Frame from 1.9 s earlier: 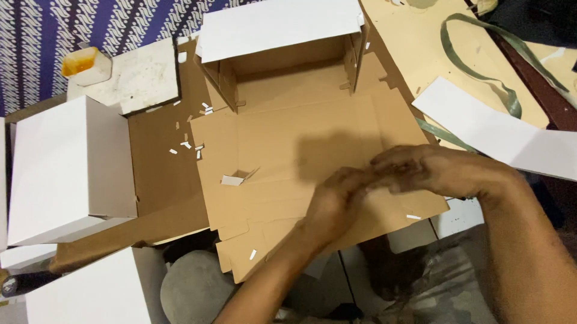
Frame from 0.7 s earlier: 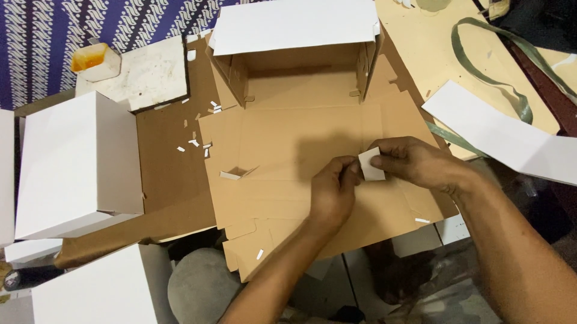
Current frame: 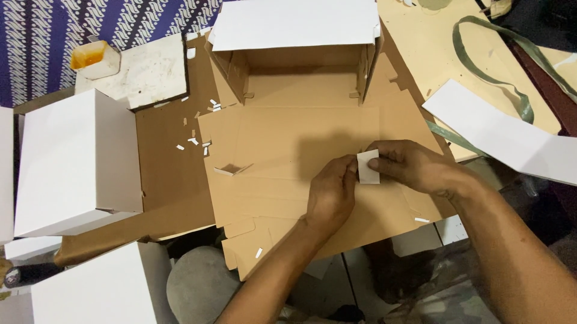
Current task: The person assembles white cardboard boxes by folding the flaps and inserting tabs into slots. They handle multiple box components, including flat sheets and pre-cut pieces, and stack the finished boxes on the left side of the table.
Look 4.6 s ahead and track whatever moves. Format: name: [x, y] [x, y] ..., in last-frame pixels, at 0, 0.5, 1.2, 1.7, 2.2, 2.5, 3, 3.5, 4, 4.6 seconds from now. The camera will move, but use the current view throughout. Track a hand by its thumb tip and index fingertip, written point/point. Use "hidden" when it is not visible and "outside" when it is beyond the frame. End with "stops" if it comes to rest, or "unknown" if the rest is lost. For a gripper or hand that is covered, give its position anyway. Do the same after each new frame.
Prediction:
left hand: [353, 167]/[357, 158] [346, 163]/[344, 156] [361, 181]/[370, 182] [205, 182]/[193, 163] [282, 179]/[280, 172] [285, 181]/[289, 170] [319, 238]/[286, 181] [304, 204]/[288, 202] [302, 206]/[290, 179] [292, 166]/[289, 165]
right hand: [369, 164]/[359, 161] [371, 160]/[368, 168] [361, 162]/[372, 173] [375, 158]/[377, 157] [372, 159]/[366, 161] [376, 162]/[371, 169] [360, 207]/[356, 160] [365, 199]/[358, 170] [370, 170]/[363, 174] [353, 154]/[359, 146]

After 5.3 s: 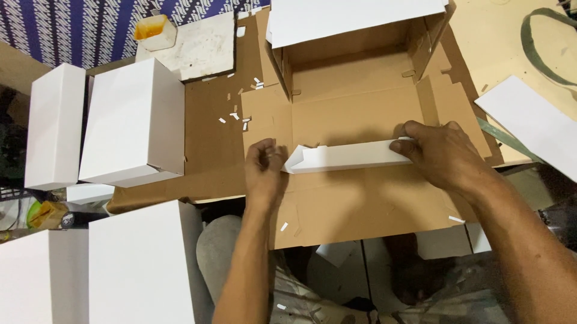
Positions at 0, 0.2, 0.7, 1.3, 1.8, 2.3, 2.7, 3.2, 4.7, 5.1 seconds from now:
left hand: [280, 151]/[274, 142] [297, 152]/[283, 141] [287, 158]/[286, 139] [280, 156]/[283, 142] [307, 166]/[295, 151] [304, 165]/[297, 152] [302, 159]/[298, 152] [293, 165]/[295, 154] [343, 175]/[336, 171] [345, 175]/[339, 171]
right hand: [395, 142]/[399, 149] [396, 143]/[398, 148] [396, 146]/[410, 154] [396, 143]/[402, 149] [398, 144]/[415, 154] [395, 144]/[411, 139] [398, 145]/[408, 151] [413, 167]/[404, 169] [395, 168]/[386, 167] [384, 171]/[379, 170]

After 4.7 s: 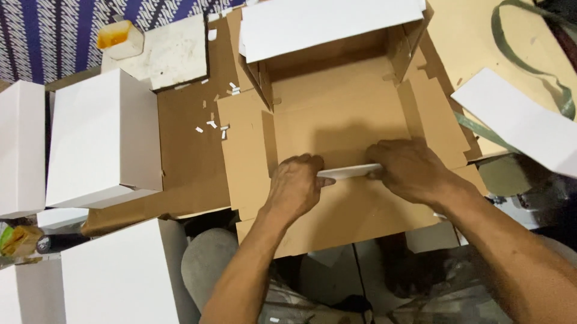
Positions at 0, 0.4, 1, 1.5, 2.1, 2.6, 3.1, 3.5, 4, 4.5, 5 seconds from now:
left hand: [327, 179]/[319, 175] [329, 179]/[323, 175] [330, 179]/[319, 176] [325, 182]/[325, 179] [316, 181]/[319, 184] [321, 181]/[317, 184] [339, 185]/[338, 182] [357, 185]/[360, 183] [350, 188]/[354, 180] [318, 193]/[303, 185] [309, 195]/[314, 187]
right hand: [378, 169]/[369, 168] [367, 173]/[363, 172] [433, 134]/[426, 131] [375, 176]/[368, 168] [363, 173]/[366, 175] [381, 171]/[381, 177] [382, 180]/[377, 181] [383, 184]/[378, 177] [382, 187]/[375, 183] [381, 187]/[377, 182] [377, 185]/[373, 184]

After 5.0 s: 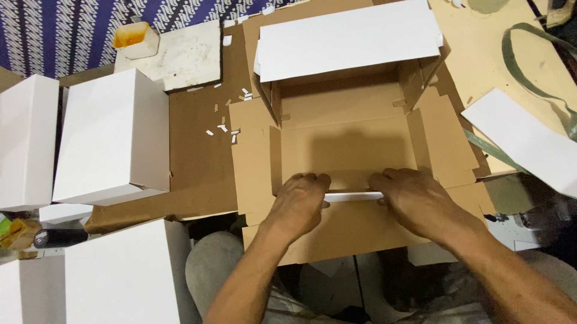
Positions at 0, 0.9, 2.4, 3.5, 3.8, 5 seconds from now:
white cardboard box with brown interior: [344, 110] [345, 109] [366, 155] [363, 91] [350, 96] [350, 107]
left hand: [316, 203]/[321, 195] [275, 124]/[263, 115] [269, 142]/[266, 118] [233, 123]/[274, 126] [280, 118]/[273, 144] [289, 70]/[283, 76]
right hand: [384, 196]/[380, 195] [424, 134]/[425, 124] [448, 146]/[447, 147] [450, 101]/[446, 126] [434, 96]/[442, 134] [407, 71]/[413, 49]

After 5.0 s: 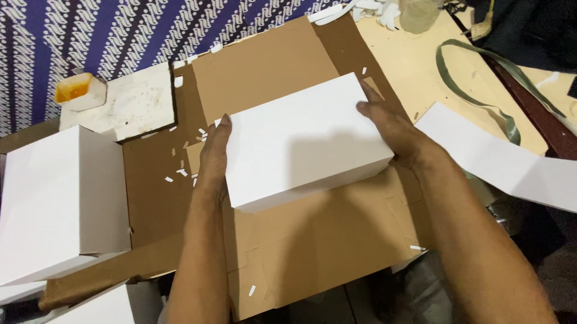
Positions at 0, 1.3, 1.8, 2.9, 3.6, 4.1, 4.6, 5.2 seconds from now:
white cardboard box with brown interior: [302, 142] [302, 163] [303, 162] [307, 163] [297, 158] [290, 154] [279, 144] outside
left hand: [234, 116]/[234, 117] [235, 133]/[215, 135] [236, 146]/[234, 163] [272, 154]/[248, 153] [337, 167]/[264, 128] [253, 176]/[237, 163] [226, 224]/[227, 180] outside
right hand: [345, 107]/[352, 80] [354, 96]/[346, 100] [370, 110]/[365, 125] [366, 170]/[370, 180] [315, 237]/[311, 215] [314, 193]/[323, 186] [322, 189]/[313, 189] [306, 194]/[306, 185]

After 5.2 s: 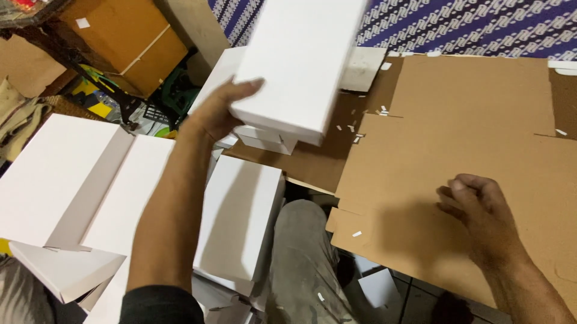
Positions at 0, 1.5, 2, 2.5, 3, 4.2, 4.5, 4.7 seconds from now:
white cardboard box with brown interior: [299, 59] [258, 74] stops
left hand: [261, 88]/[267, 81] [356, 136]/[359, 100] unknown
right hand: [458, 183]/[457, 181] [490, 187]/[484, 186] [497, 187]/[494, 187] [499, 183]/[493, 185] outside outside [549, 151]/[572, 134] [498, 169]/[508, 157]

